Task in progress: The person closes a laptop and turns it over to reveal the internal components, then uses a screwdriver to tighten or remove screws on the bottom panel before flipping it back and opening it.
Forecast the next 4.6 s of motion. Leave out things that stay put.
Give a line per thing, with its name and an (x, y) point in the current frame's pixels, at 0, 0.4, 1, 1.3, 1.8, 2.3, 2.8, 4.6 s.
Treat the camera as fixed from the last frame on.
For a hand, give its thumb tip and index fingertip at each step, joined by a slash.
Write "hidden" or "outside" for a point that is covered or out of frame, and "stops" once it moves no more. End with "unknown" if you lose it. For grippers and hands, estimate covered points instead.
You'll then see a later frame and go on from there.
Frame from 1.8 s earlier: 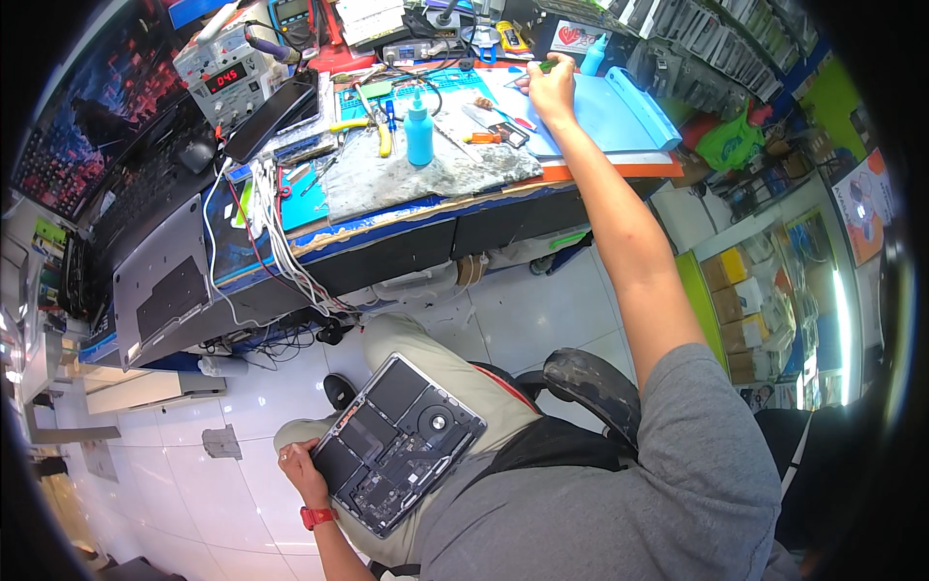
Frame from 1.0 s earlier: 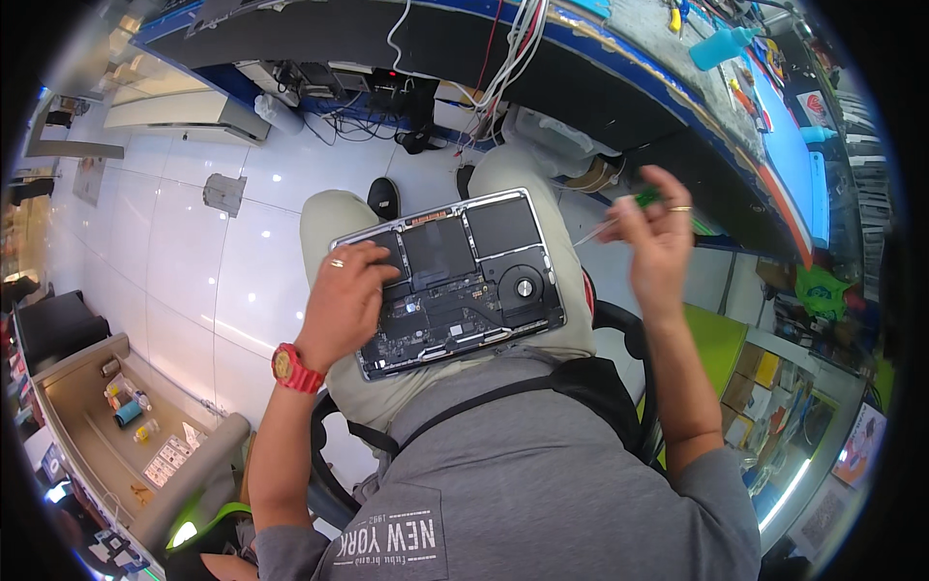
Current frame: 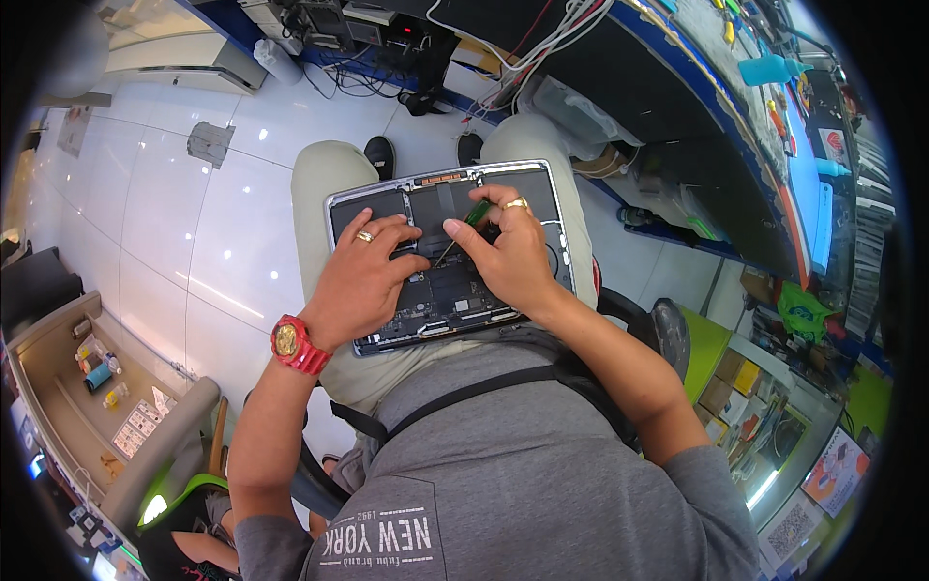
right hand: (449, 229)/(469, 232) (450, 227)/(469, 234) (451, 227)/(470, 230) (438, 255)/(443, 214) (442, 270)/(424, 233) (440, 275)/(422, 240) (441, 271)/(416, 239) (435, 282)/(416, 247)

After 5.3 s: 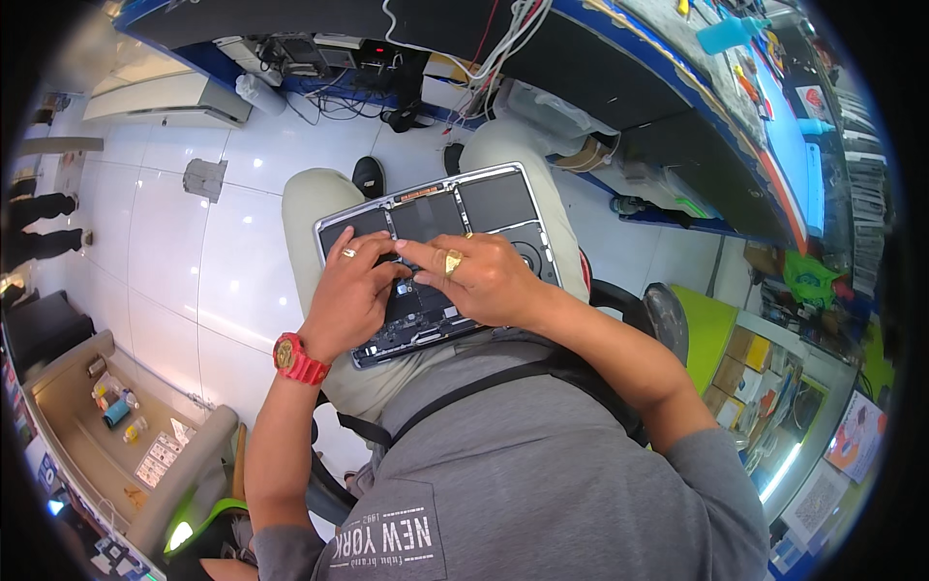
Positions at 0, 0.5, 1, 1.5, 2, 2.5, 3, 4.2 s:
green-handled screwdriver: hidden hidden hidden (791, 132) (780, 85) (782, 92) (807, 121) (456, 222)
right hand: (423, 280)/(399, 244) (425, 276)/(400, 241) (420, 283)/(394, 243) (780, 116)/(801, 118) (775, 74)/(787, 81) (776, 77)/(789, 87) (795, 108)/(807, 107) (447, 219)/(462, 183)

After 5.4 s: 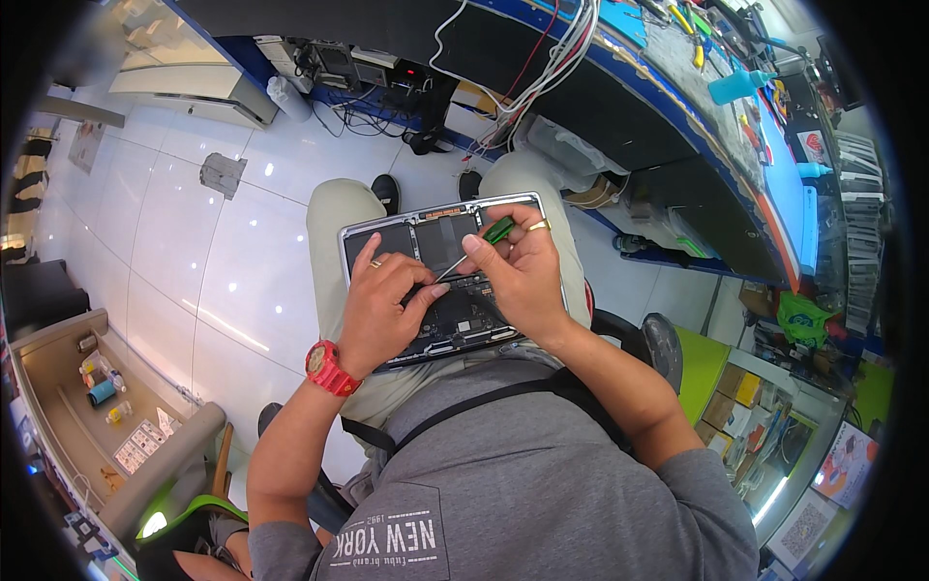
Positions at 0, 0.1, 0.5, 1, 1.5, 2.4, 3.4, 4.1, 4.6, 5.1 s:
green-handled screwdriver: (479, 245) (479, 246) (478, 249) (478, 250) (470, 260) (457, 265) (470, 246) stops
left hand: (438, 290)/(429, 287) (437, 290)/(429, 287) (437, 289)/(430, 286) (438, 291)/(429, 286) (392, 261)/(399, 242) (379, 255)/(390, 235) (434, 290)/(422, 285) stops
right hand: (469, 240)/(486, 214) (470, 240)/(488, 213) (468, 246)/(485, 216) (466, 257)/(482, 215) (454, 266)/(470, 230) (444, 268)/(458, 237) (462, 235)/(477, 219) (460, 244)/(479, 221) (457, 254)/(478, 225) unknown

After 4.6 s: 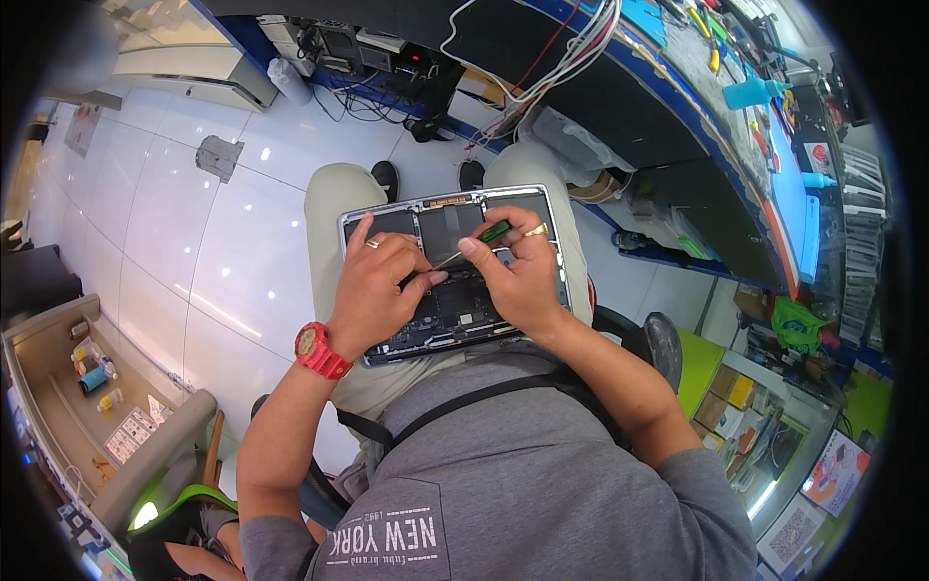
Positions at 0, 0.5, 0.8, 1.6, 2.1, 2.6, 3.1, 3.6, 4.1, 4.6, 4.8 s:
green-handled screwdriver: (476, 243) (479, 241) (481, 240) (479, 243) (464, 255) (464, 255) (456, 266) hidden hidden hidden hidden
left hand: (434, 280)/(425, 275) (433, 278)/(425, 273) (434, 278)/(426, 273) (431, 281)/(419, 263) (379, 249)/(393, 239) (378, 249)/(393, 239) unknown

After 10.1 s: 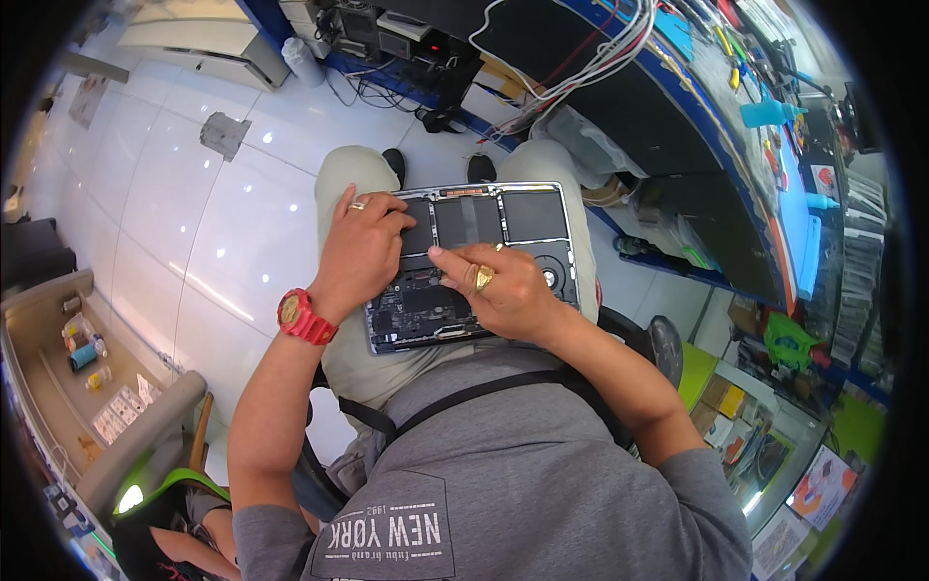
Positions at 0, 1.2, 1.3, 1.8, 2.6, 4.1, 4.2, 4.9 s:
open laptop with exposed internals: (463, 267) (457, 264) (456, 263) (445, 262) (457, 263) (466, 274) (482, 251) (480, 271)
blue squeeze bottle: (768, 113) (768, 113) (764, 111) (815, 178) (822, 185) stops
left hand: (389, 235)/(405, 226) (418, 185)/(406, 192) (422, 182)/(407, 194) (417, 178)/(398, 195) (429, 176)/(404, 197) (438, 186)/(414, 203) (449, 181)/(424, 202) (475, 186)/(453, 202)
right hand: (447, 279)/(429, 253) (753, 92)/(767, 101) (748, 86)/(761, 96) (816, 161)/(820, 177) (797, 191)/(809, 190) (826, 222)/(776, 162) (815, 440)/(782, 388) (658, 154)/(666, 118)

